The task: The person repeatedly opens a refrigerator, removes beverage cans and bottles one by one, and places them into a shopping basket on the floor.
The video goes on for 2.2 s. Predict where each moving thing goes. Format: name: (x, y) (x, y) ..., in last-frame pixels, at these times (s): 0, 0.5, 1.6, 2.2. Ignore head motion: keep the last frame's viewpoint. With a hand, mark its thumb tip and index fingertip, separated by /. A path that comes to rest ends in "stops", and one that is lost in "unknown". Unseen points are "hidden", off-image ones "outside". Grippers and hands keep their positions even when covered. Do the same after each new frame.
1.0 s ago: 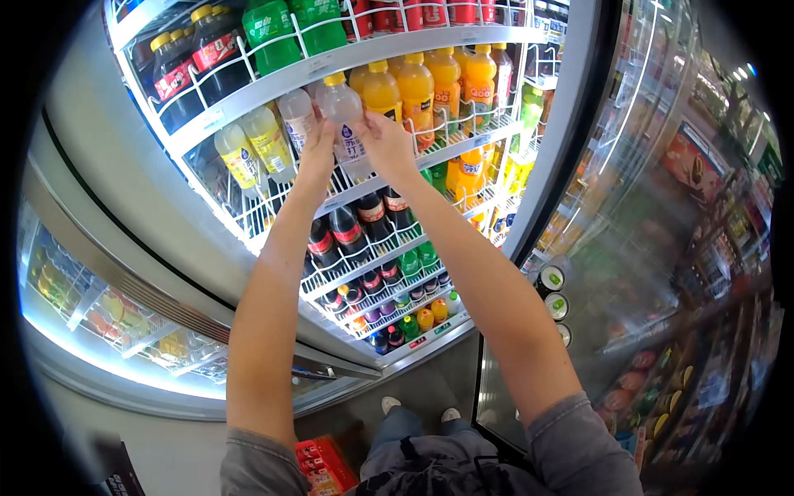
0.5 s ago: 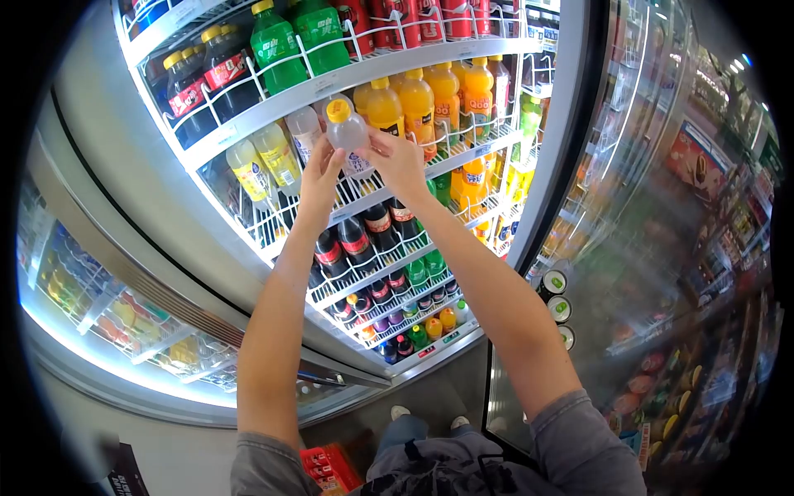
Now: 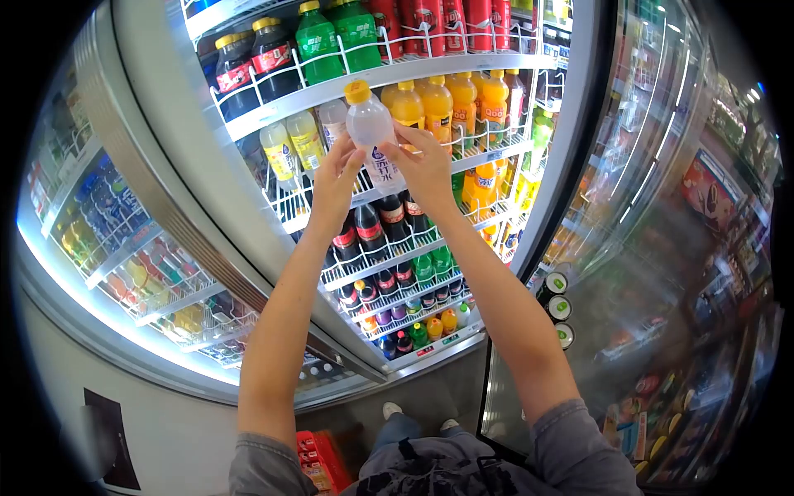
clear soda water bottle with yellow cap: (373, 139) (359, 223) (155, 409) (212, 470)
left hand: (362, 152)/(354, 128) (372, 262)/(329, 198) (172, 430)/(149, 402) (223, 477)/(214, 471)
right hand: (382, 147)/(393, 124) (371, 217)/(377, 202) (170, 423)/(150, 387) (222, 475)/(208, 460)

